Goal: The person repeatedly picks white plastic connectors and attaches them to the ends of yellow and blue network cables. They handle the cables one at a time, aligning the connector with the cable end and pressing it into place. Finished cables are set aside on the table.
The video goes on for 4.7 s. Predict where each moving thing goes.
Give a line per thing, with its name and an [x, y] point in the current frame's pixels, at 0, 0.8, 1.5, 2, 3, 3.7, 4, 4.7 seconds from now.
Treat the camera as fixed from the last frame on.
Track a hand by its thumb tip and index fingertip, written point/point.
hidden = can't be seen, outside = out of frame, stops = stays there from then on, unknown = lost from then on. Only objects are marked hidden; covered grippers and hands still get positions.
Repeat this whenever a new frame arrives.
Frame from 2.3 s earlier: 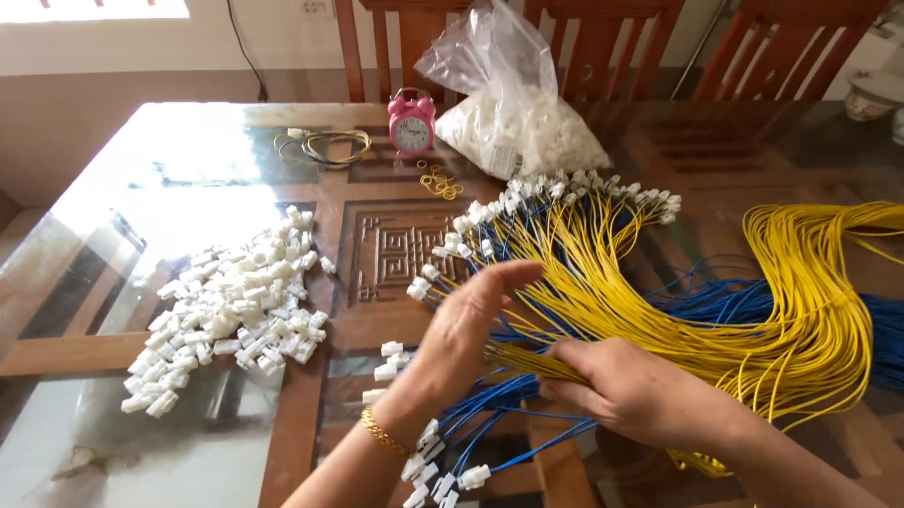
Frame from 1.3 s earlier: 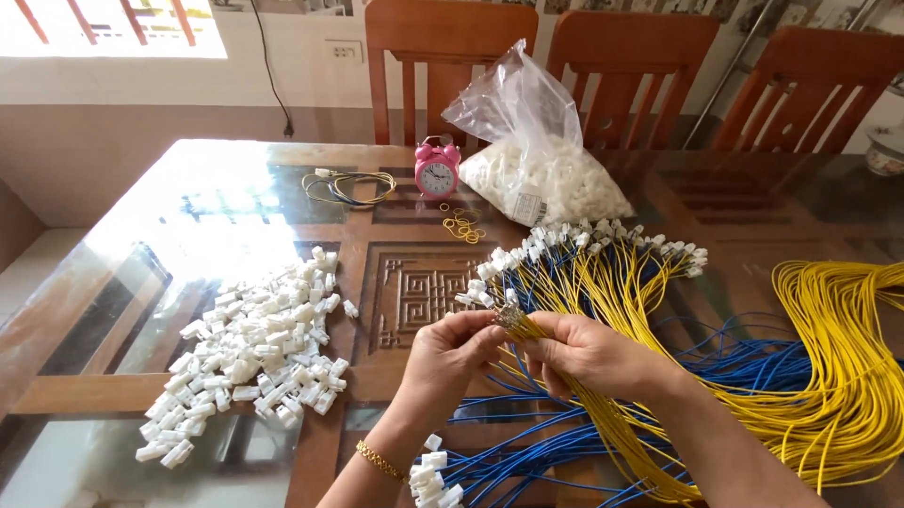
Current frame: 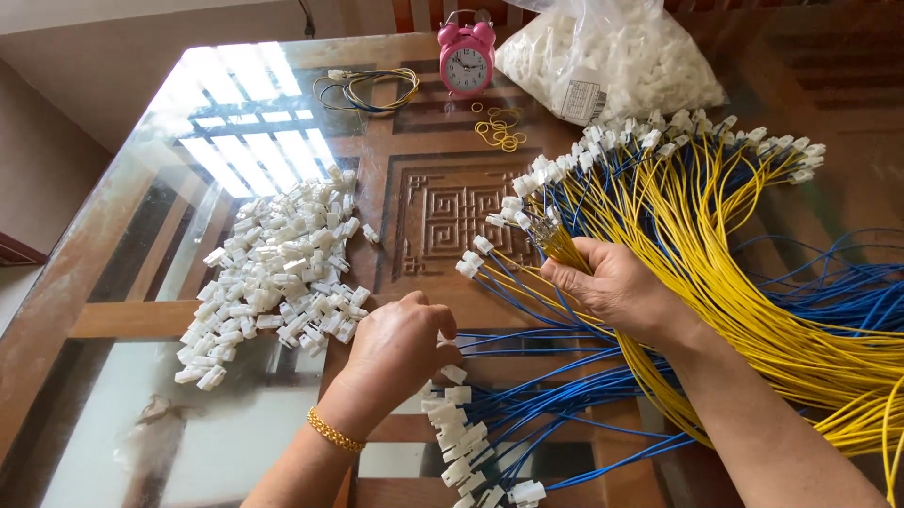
bundle of yellow cables: [565, 251] [568, 247] [564, 235] [565, 235] [564, 242] [565, 233] [568, 231] [558, 236]
blue cable with white connector: [452, 340] [481, 263] [501, 247] [503, 248] [510, 254] [499, 252] [478, 240] hidden
left hand: [458, 355]/[451, 341] [478, 254]/[491, 254] [491, 244]/[501, 223] [494, 245]/[504, 224] [512, 255]/[516, 232] [510, 255]/[512, 234] [498, 248]/[494, 223] [516, 245]/[516, 241]
right hand: [542, 262]/[542, 273] [545, 260]/[546, 274] [542, 244]/[545, 260] [541, 243]/[547, 270] [549, 258]/[562, 276] [543, 248]/[549, 272] [543, 249]/[550, 274] [534, 247]/[546, 275]

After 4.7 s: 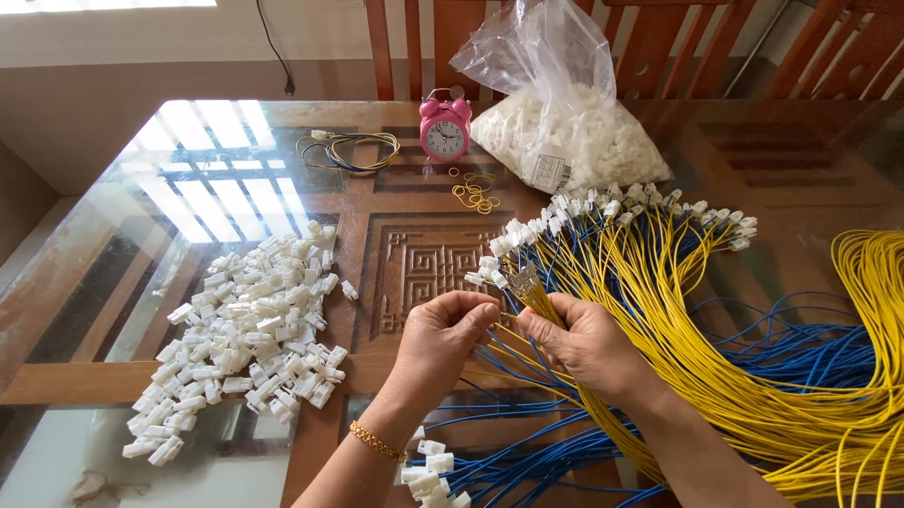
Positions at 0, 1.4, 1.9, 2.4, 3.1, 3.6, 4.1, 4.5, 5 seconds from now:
blue cable with white connector: hidden [483, 294] [494, 303] [495, 302] [504, 307] [507, 309] [492, 306] hidden hidden
left hand: [498, 307]/[497, 303] [482, 294]/[483, 279] [479, 296]/[484, 278] [485, 298]/[487, 279] [495, 303]/[495, 289] [503, 307]/[501, 293] [496, 309]/[490, 294] [508, 290]/[507, 279] [493, 328]/[489, 318]
right hand: [517, 311]/[527, 338] [527, 303]/[529, 318] [523, 304]/[524, 316] [525, 309]/[535, 324] [528, 314]/[540, 325] [528, 317]/[535, 328] [529, 301]/[535, 321] [513, 315]/[525, 340] [515, 319]/[528, 342]

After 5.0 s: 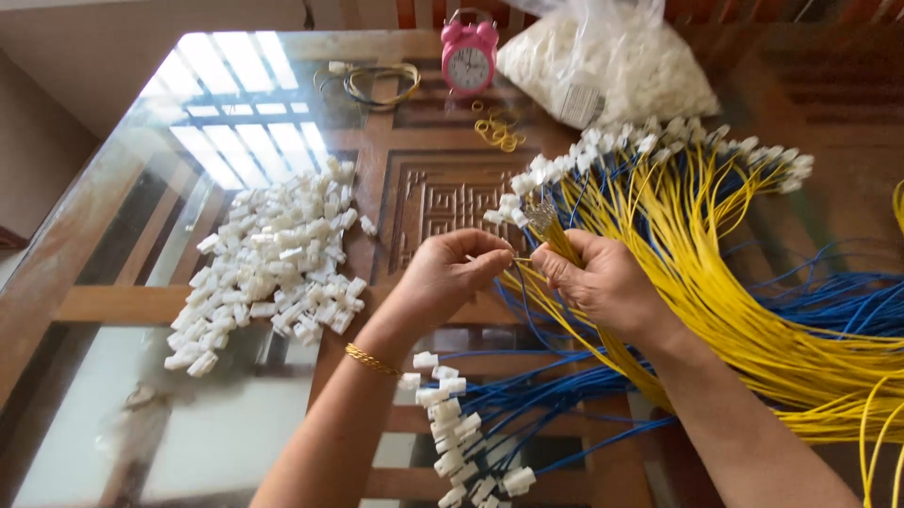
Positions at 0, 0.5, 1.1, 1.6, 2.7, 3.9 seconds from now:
bundle of yellow cables: [559, 244] [529, 267] [564, 233] [559, 237] stops
blue cable with white connector: [425, 360] [431, 354] [488, 242] [493, 245] [511, 247] [521, 255]
left hand: [508, 261]/[504, 253] [438, 362]/[436, 351] [499, 256]/[494, 227] [483, 242]/[491, 224] [509, 251]/[520, 228] [516, 254]/[520, 238]
right hand: [531, 252]/[543, 276] [511, 279]/[524, 298] [542, 242]/[546, 267] [540, 245]/[541, 270] [542, 258]/[549, 275] [537, 245]/[542, 268]

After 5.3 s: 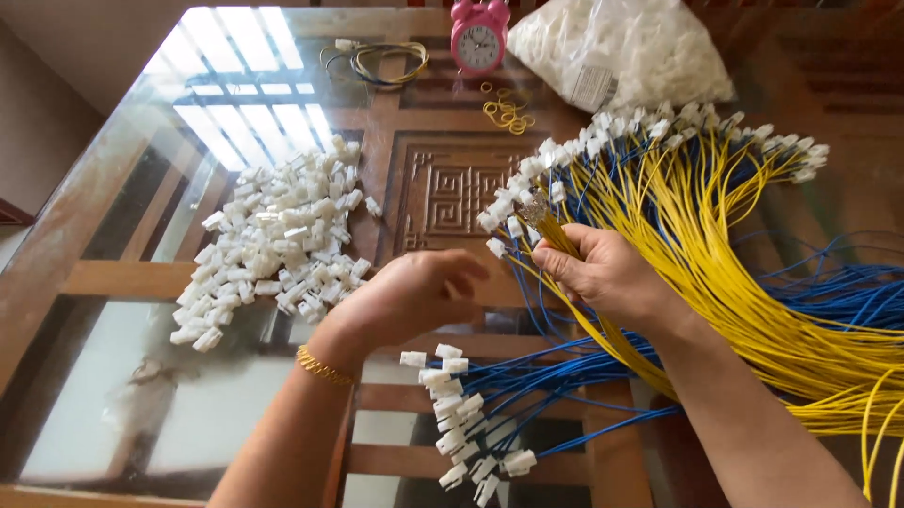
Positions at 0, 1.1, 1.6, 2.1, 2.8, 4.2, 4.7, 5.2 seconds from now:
blue cable with white connector: [449, 351] [449, 351] [463, 345] [472, 232] [502, 233] [521, 238] stops
left hand: [485, 311]/[490, 275] [476, 323]/[485, 319] [472, 376]/[465, 376] [497, 242]/[493, 230] [496, 222]/[511, 210] [515, 234]/[521, 214] [514, 235]/[523, 214] [517, 233]/[523, 221]
right hand: [532, 253]/[542, 272] [534, 252]/[538, 273] [530, 256]/[530, 270] [541, 241]/[544, 255] [536, 255]/[540, 268] [543, 257]/[547, 271] [546, 256]/[549, 268] [550, 250]/[551, 260]

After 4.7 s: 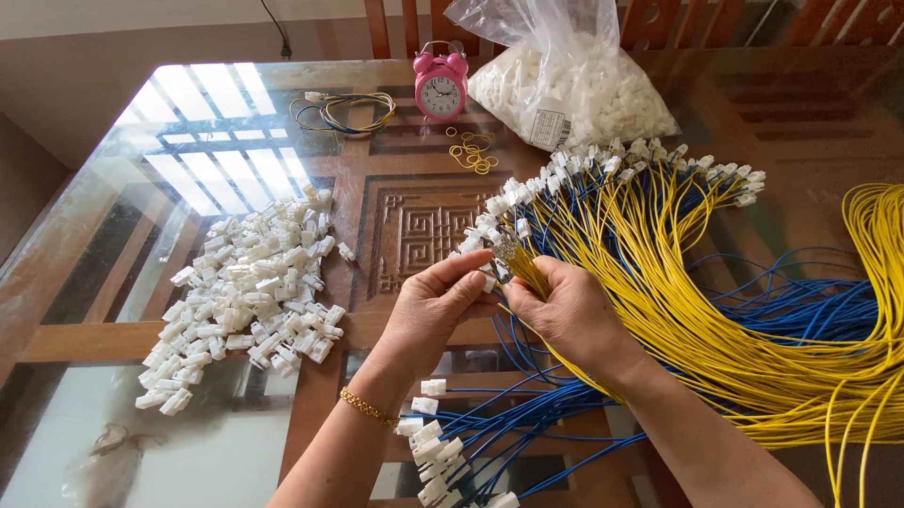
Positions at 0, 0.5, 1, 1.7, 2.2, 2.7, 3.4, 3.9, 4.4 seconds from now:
bundle of yellow cables: [527, 271] [528, 267] [529, 265] [525, 245] [506, 231] [517, 223] [542, 211] [521, 233] [516, 236]
blue cable with white connector: [489, 282] [490, 280] [491, 282] [487, 261] [473, 246] [487, 236] [451, 259] [457, 280] hidden
blue cable with white connector: hidden hidden hidden hidden hidden hidden hidden [474, 391] [465, 282]
left hand: [478, 275]/[486, 254] [480, 273]/[486, 261] [483, 275]/[488, 265] [483, 260]/[487, 246] [467, 243]/[473, 232] [480, 237]/[483, 228] [457, 266]/[454, 242] [470, 414]/[456, 412] [476, 297]/[476, 294]
right hand: [509, 294]/[513, 306] [513, 288]/[515, 298] [511, 292]/[511, 299] [509, 263]/[515, 276] [492, 250]/[501, 266] [502, 242]/[512, 254] [516, 228]/[521, 235] [503, 251]/[522, 263] [501, 251]/[512, 266]

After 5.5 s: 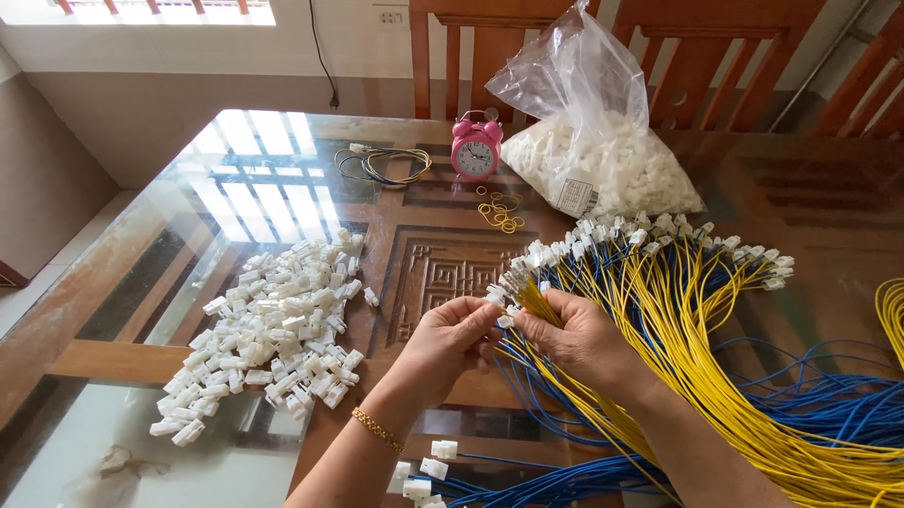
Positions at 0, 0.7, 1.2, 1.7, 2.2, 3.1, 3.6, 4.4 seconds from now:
blue cable with white connector: [494, 322] [485, 310] [481, 308] [497, 310] [499, 311] [497, 313] [491, 313] [473, 343]
left hand: [494, 305]/[499, 311] [474, 300]/[486, 295] [474, 310]/[480, 288] [484, 307]/[487, 290] [487, 309]/[488, 286] [495, 315]/[497, 297] [493, 315]/[491, 298] [493, 296]/[492, 292]
right hand: [509, 314]/[524, 334] [524, 313]/[531, 333] [525, 315]/[529, 331] [526, 325]/[531, 335] [528, 324]/[543, 339] [528, 324]/[546, 341] [513, 313]/[517, 331] [512, 317]/[521, 337]

